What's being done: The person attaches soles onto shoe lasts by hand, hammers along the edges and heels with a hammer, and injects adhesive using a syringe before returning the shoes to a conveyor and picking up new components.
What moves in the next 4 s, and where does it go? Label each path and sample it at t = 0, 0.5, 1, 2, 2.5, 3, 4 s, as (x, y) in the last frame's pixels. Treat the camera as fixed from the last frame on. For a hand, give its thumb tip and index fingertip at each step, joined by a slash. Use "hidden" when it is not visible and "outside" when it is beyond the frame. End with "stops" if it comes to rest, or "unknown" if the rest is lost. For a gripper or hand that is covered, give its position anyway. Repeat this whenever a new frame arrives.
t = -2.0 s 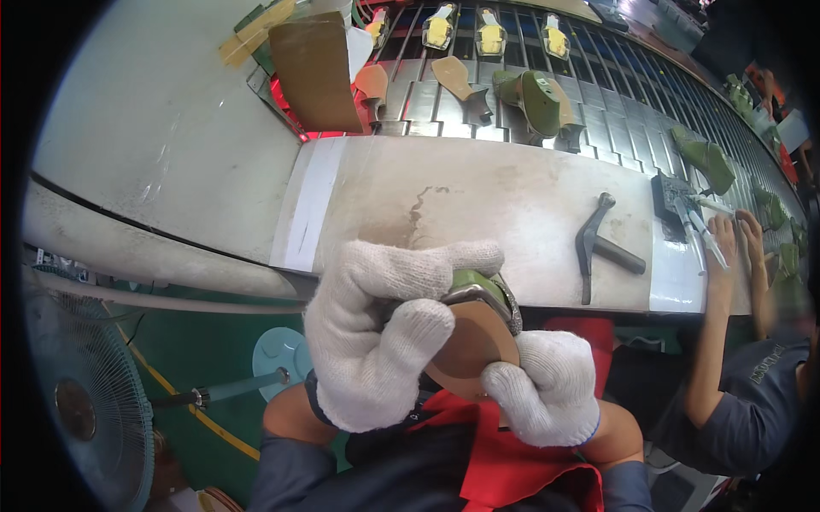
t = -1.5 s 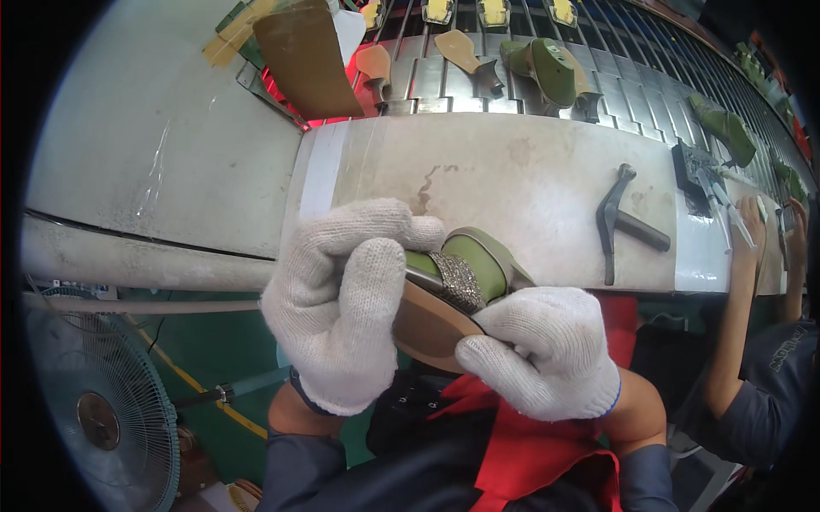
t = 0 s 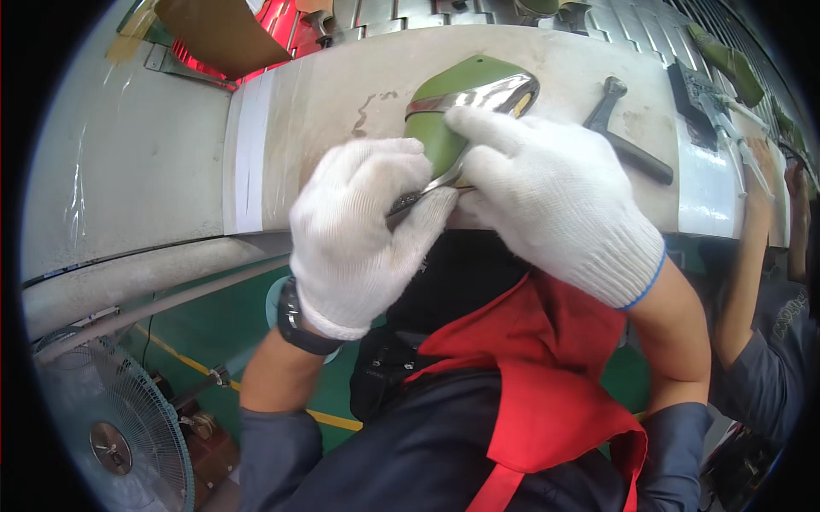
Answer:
silver high-heeled shoe with tan sole on green last: (455, 134) (460, 165) (425, 170) (434, 165) (479, 166) (489, 157) (498, 159)
left hand: (428, 187)/(413, 165) (491, 89)/(486, 47) (359, 61)/(449, 85) (394, 26)/(426, 41) (479, 12)/(506, 23) (473, 9)/(503, 25) (481, 7)/(514, 26)
right hand: (492, 191)/(496, 164) (575, 161)/(577, 70) (466, 228)/(431, 145) (496, 81)/(492, 69) (475, 75)/(513, 59) (514, 124)/(536, 107) (504, 101)/(510, 50)

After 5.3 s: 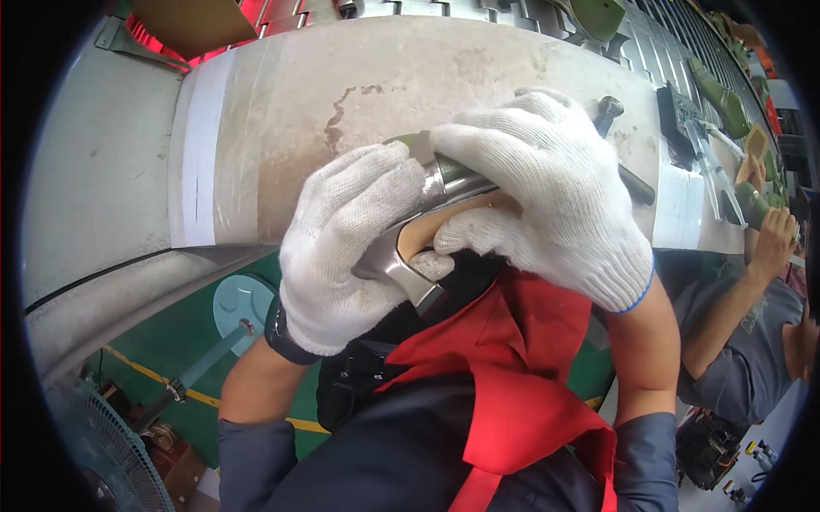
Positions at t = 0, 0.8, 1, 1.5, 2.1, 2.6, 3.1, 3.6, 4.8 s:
silver high-heeled shoe with tan sole on green last: (442, 198) (453, 199) (451, 197) (498, 162) (515, 154) (523, 148) (527, 155) (529, 159) (506, 151)
cobbler's hammer: (624, 173) (624, 173) (624, 173) (608, 164) (671, 188) (666, 150) (664, 178) (622, 248) (539, 304)
left hand: (438, 254)/(413, 165) (463, 261)/(433, 176) (460, 240)/(436, 168) (480, 228)/(484, 110) (485, 197)/(531, 82) (490, 208)/(544, 101) (502, 198)/(546, 92) (513, 198)/(551, 87) (481, 157)/(495, 100)
right hand: (470, 230)/(448, 134) (489, 210)/(470, 148) (495, 208)/(475, 146) (621, 162)/(624, 126) (612, 180)/(606, 139) (615, 145)/(582, 121) (609, 170)/(576, 133) (558, 228)/(579, 181) (487, 280)/(496, 233)

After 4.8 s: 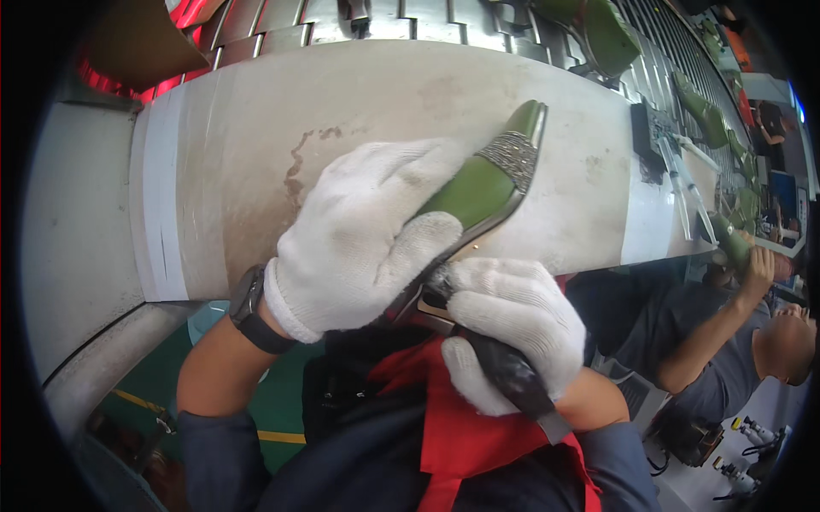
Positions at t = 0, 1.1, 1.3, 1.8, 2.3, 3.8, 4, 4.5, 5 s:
silver high-heeled shoe with tan sole on green last: (464, 205) (555, 178) (576, 197) (591, 312) (428, 352) (374, 219) (374, 214) (376, 217) (384, 219)
cobbler's hammer: (500, 358) (600, 203) (642, 252) (755, 435) outside (520, 434) (549, 367) (556, 227) (528, 210)
left hand: (438, 214)/(453, 147) (600, 266)/outside (587, 260)/(667, 63) (605, 320)/(716, 225) (523, 385)/(595, 371) (427, 292)/(433, 284) (427, 292)/(430, 284) (437, 300)/(434, 309) (452, 308)/(452, 315)
right hand: (450, 331)/(455, 297) (559, 167)/(540, 153) (597, 219)/(587, 190) (681, 452)/(727, 364) (600, 504)/(612, 492) (469, 421)/(462, 400) (498, 380)/(497, 331) (508, 261)/(488, 230) (483, 245)/(466, 199)

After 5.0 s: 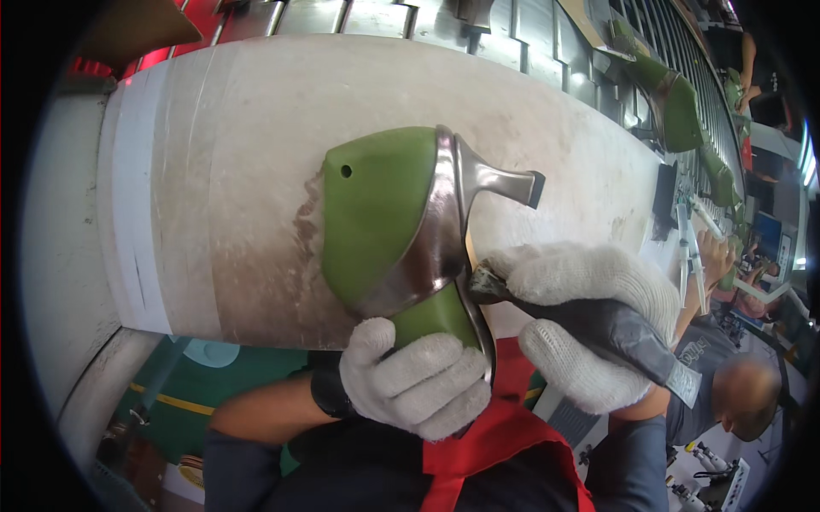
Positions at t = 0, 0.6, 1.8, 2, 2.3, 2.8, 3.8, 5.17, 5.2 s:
silver high-heeled shoe with tan sole on green last: (410, 262) (409, 259) (399, 257) (396, 256) (404, 259) (419, 276) (418, 252) (432, 287) (440, 285)
cobbler's hammer: (589, 326) (593, 279) (597, 207) (589, 237) (599, 175) (618, 393) (608, 326) (566, 228) (566, 228)
left hand: (471, 363)/(480, 382) (464, 349)/(472, 368) (469, 349)/(478, 359) (463, 343)/(469, 353) (459, 338)/(469, 352) (479, 342)/(477, 334) (465, 335)/(477, 343) (460, 343)/(467, 359) (461, 342)/(467, 359)
right hand: (530, 335)/(523, 286) (531, 293)/(510, 249) (501, 242)/(486, 196) (516, 266)/(495, 220) (494, 249)/(480, 226) (616, 425)/(621, 361) (562, 346)/(546, 318) (662, 270)/(665, 253) (667, 268)/(675, 251)

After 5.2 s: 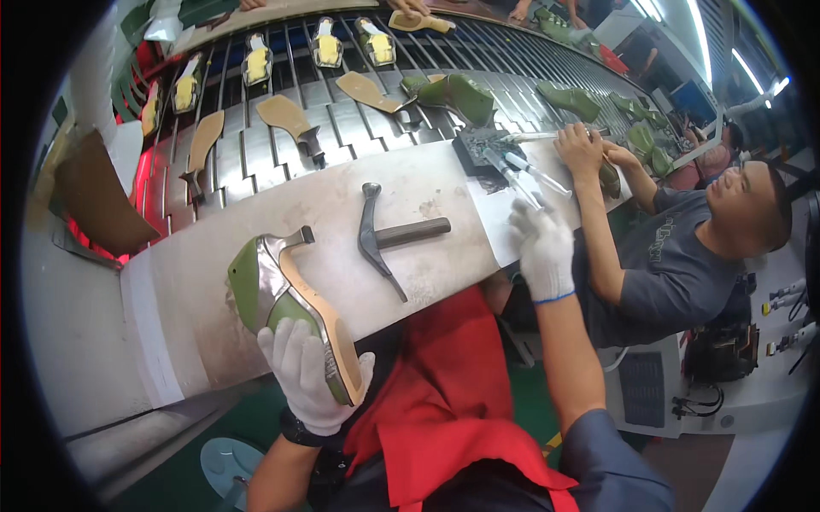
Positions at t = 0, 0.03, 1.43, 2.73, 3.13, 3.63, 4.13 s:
silver high-heeled shoe with tan sole on green last: (292, 307) (296, 304) (268, 309) (263, 311) (271, 301) (294, 303) (281, 305)
adhesive syringe: (536, 174) (536, 174) (332, 335) (328, 339) (342, 349) (551, 152) (520, 162)
left hand: (363, 353)/(316, 333) (363, 352)/(316, 333) (347, 352)/(325, 340) (342, 352)/(322, 340) (347, 355)/(319, 339) (359, 349)/(306, 337) (359, 349)/(308, 337)
right hand: (532, 207)/(532, 193) (536, 201)/(537, 184) (375, 449)/(332, 344) (354, 448)/(321, 349) (367, 444)/(339, 348) (582, 122)/(544, 134) (500, 246)/(503, 197)

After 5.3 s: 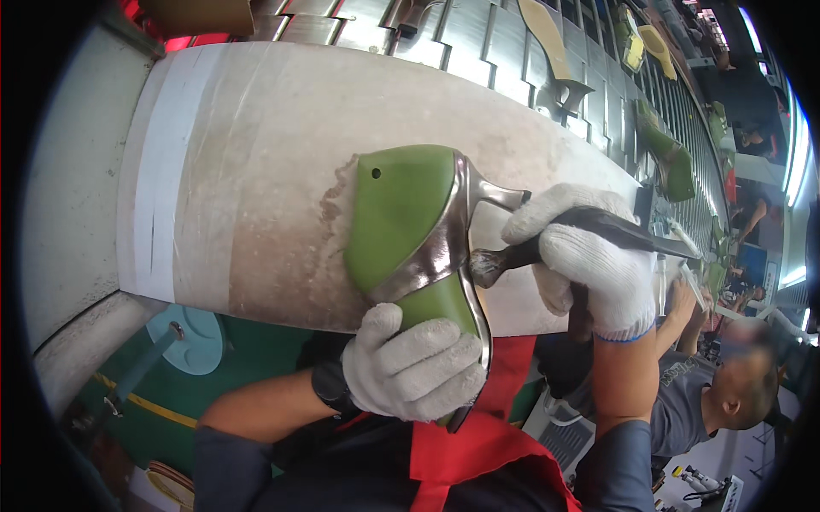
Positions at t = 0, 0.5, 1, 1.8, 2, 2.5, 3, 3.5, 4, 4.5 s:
silver high-heeled shoe with tan sole on green last: (420, 269) (414, 266) (325, 346) outside outside outside stops
cobbler's hammer: (583, 237) (572, 219) (559, 204) stops
tan sole with heel: (551, 54) (551, 54) (551, 54) (551, 54) (551, 54) (545, 34) outside outside (453, 162) (434, 174)
shoe upper on green last with yellow underside: outside outside outside outside outside outside outside (446, 24) (349, 152) (333, 206)
left hand: (464, 364)/(475, 367) (419, 350)/(440, 344) (327, 374)/(361, 314) outside outside (436, 90)/(452, 15) (441, 156)/(465, 80) (441, 157)/(466, 85) (438, 265)/(482, 184) (365, 364)/(426, 359)
right hand: (546, 231)/(517, 230) (566, 256)/(596, 210) (359, 426)/(380, 363) (528, 248)/(547, 238) (525, 253)/(545, 236) (564, 68)/(565, 56) outside outside (507, 161)/(444, 180) (456, 166)/(447, 154)

